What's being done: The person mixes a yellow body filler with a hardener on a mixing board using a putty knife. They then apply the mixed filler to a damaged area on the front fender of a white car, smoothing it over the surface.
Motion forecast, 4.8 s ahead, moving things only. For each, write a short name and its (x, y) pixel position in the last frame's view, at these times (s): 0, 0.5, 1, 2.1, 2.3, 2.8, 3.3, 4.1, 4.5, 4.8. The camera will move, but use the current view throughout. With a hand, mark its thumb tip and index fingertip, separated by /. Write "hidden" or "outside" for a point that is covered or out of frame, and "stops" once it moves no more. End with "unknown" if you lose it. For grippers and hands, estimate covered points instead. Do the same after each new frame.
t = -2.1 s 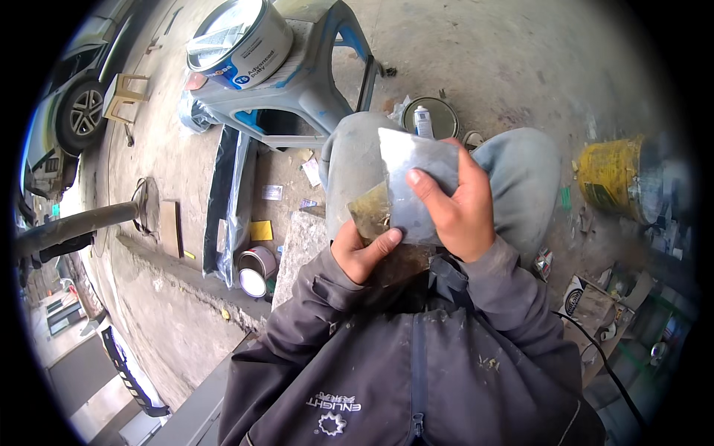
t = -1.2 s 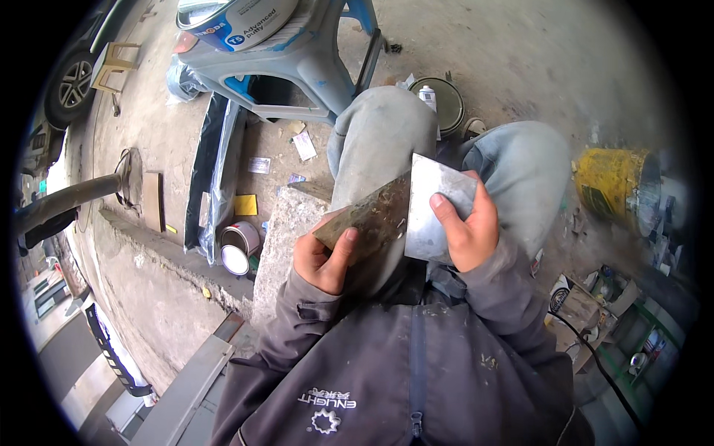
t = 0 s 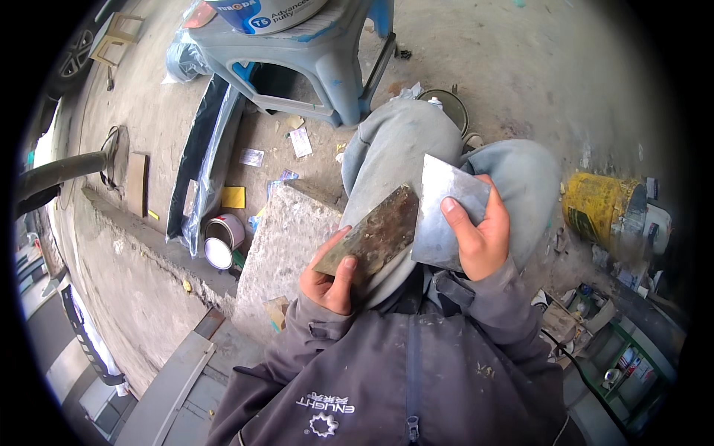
steel putty scraper blade: (450, 214) (380, 215) (381, 235) (462, 218) (448, 229) (444, 229) (452, 215) (470, 213) (604, 227) (562, 246)
yellow-stained mixing board: (371, 235) (356, 254) hidden (407, 259) (402, 287) (392, 292) (401, 283) (410, 268) (374, 202) (353, 232)
left hand: (349, 258)/(343, 231) (362, 256)/(364, 235) (381, 266)/(393, 256) (439, 258)/(444, 242) (440, 263)/(443, 261) (433, 260)/(431, 265) (435, 247)/(424, 270) (448, 260)/(442, 239) (401, 241)/(343, 145) (371, 250)/(326, 169)
right hand: (449, 199)/(453, 189) (377, 203)/(386, 185) (381, 240)/(389, 220) (460, 218)/(469, 199) (446, 232)/(456, 212) (444, 226)/(451, 210) (452, 209)/(458, 196) (473, 208)/(473, 192) (618, 220)/(622, 216) (574, 240)/(574, 229)

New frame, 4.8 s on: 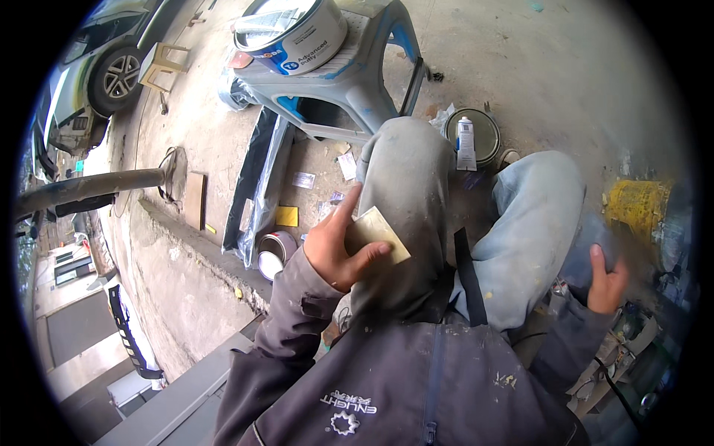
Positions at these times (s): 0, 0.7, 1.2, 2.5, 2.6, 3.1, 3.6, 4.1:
steel putty scraper blade: (588, 254) (499, 328) (484, 329) (577, 93) (547, 79) (454, 23) (494, 32) (512, 49)
yellow-stained mixing board: (376, 237) (428, 360) (434, 353) (310, 174) (345, 117) (453, 57) (489, 63) (505, 89)
white and blue hardener tube: (465, 144) (465, 144) (465, 144) (465, 144) (465, 144) (467, 152) (522, 136) hidden
left hand: (391, 254)/(355, 185) (420, 384)/(480, 284) (432, 377)/(489, 263) (338, 179)/(325, 142) (372, 99)/(365, 67) (465, 48)/(462, 48) (495, 68)/(501, 64) (506, 89)/(515, 80)
right hand: (599, 247)/(600, 236) (502, 331)/(508, 319) (493, 330)/(496, 320) (598, 87)/(583, 76) (563, 69)/(548, 64) (469, 143)/(483, 137) (514, 140)/(532, 136) (543, 46)/(519, 54)

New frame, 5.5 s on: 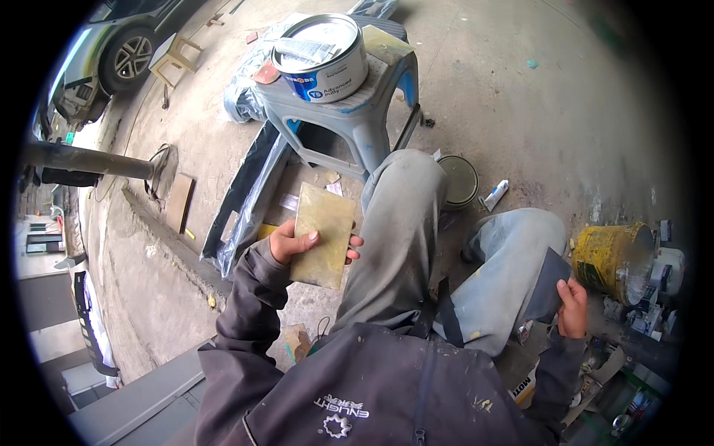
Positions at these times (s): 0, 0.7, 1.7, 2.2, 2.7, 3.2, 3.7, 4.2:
steel putty scraper blade: (547, 288) (490, 109) (464, 75) (481, 85) (495, 101) (480, 171) hidden hidden
yellow-stained mixing board: (322, 236) (479, 129) (464, 92) (478, 109) (483, 119) (442, 92) (454, 95) (456, 99)
round metal can lid: (453, 181) (453, 181) (452, 180) (493, 227) stops
left hand: (319, 232)/(347, 223) (483, 117)/(486, 120) (467, 87)/(468, 90) (479, 109)/(483, 105) (484, 112)/(491, 110) (441, 78)/(441, 76) (450, 87)/(447, 85) (453, 90)/(449, 89)
right hand: (564, 283)/(561, 292) (514, 120)/(505, 123) (473, 176)/(476, 171) (507, 230)/(512, 227) (511, 144)/(499, 146) (489, 175)/(485, 170) (450, 186)/(447, 182) (446, 186)/(436, 175)

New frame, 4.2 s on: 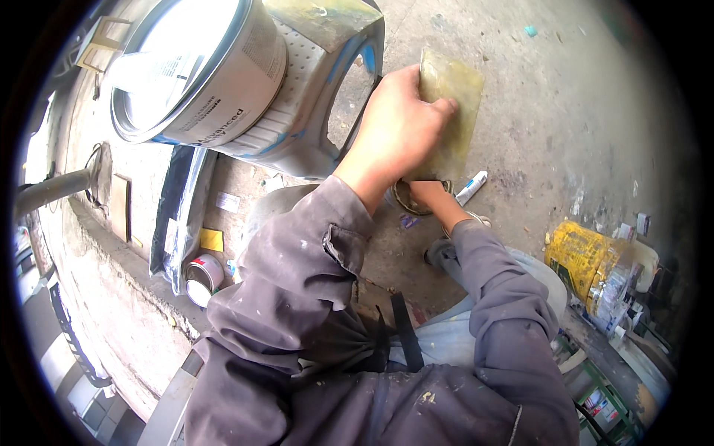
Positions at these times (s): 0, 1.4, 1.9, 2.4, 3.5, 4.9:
steel putty scraper blade: hidden (637, 351) (629, 334) (608, 362) (628, 347) (516, 178)
yellow-stained mixing board: (450, 115) (582, 337) (569, 336) (538, 325) (539, 322) (524, 231)
left hand: (449, 102)/(440, 90) (550, 360)/(564, 326) (531, 360)/(526, 348) (505, 338)/(503, 329) (508, 336)/(502, 328) (504, 244)/(508, 229)
right hand: (412, 182)/(401, 167) (623, 372)/(639, 348) (613, 358)/(630, 355) (597, 379)/(612, 361) (615, 380)/(632, 352) (533, 203)/(518, 196)

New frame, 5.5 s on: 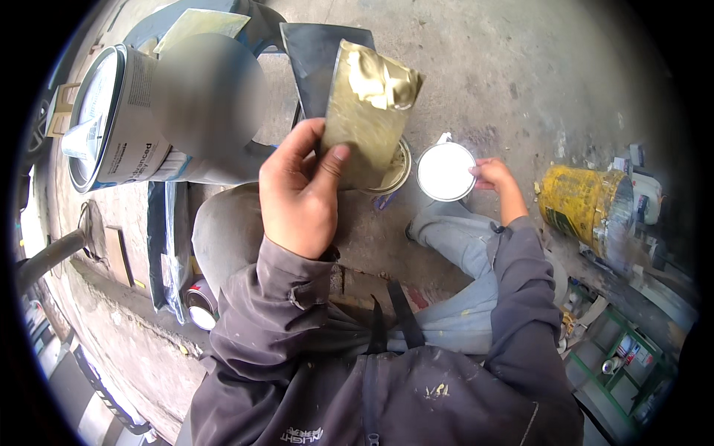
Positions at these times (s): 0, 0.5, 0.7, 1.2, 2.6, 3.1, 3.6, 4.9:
steel putty scraper blade: (318, 76) (290, 75) (298, 72) (300, 70) (297, 87) (325, 108) (326, 111) (330, 114)
yellow-stained mixing board: (369, 115) (344, 116) (352, 113) (353, 113) (336, 135) (370, 145) (371, 150) (371, 154)
white and blue hardener tube: (443, 143) (443, 143) (443, 143) (443, 143) (443, 132) (431, 206) (405, 199) (398, 195)
round metal can lid: (446, 171) (386, 157) (383, 159) (382, 162) stops
left hand: (347, 148)/(345, 131) (323, 148)/(319, 129) (328, 146)/(324, 127) (330, 146)/(325, 129) (323, 160)/(318, 144) (350, 166)/(348, 149) (352, 174)/(348, 156) (360, 178)/(350, 160)
right hand: (468, 170)/(469, 169) (404, 165)/(417, 151) (399, 172)/(418, 152) (388, 159)/(433, 145) (445, 120)/(436, 111) (400, 160)/(407, 175) (397, 143)/(396, 177) (390, 153)/(384, 168)

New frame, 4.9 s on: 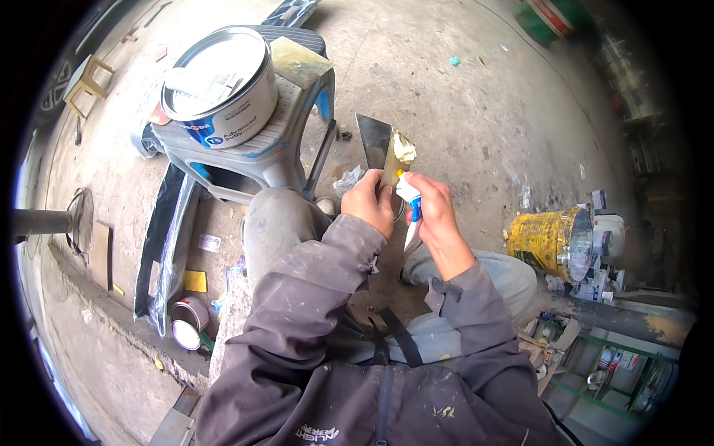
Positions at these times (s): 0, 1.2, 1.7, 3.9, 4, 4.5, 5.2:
steel putty scraper blade: (375, 143) (419, 162) (503, 230) (431, 262) (430, 261) (542, 255) (455, 263)
yellow-stained mixing board: (398, 173) (424, 208) (467, 295) (435, 222) (443, 218) (438, 260) (465, 221)
white and blue hardener tube: (412, 205) hidden (392, 204) stops
left hand: (389, 188)/(383, 176) (406, 220)/(408, 212) (450, 293)/(459, 284) (412, 251)/(416, 235) (415, 247)/(422, 228) (415, 267)/(417, 258) (426, 251)/(434, 238)
right hand: (411, 173)/(403, 185) (448, 187)/(426, 182) (510, 225)/(472, 209) (438, 276)/(444, 252) (435, 280)/(439, 258) (548, 271)/(546, 227) (454, 272)/(462, 252)

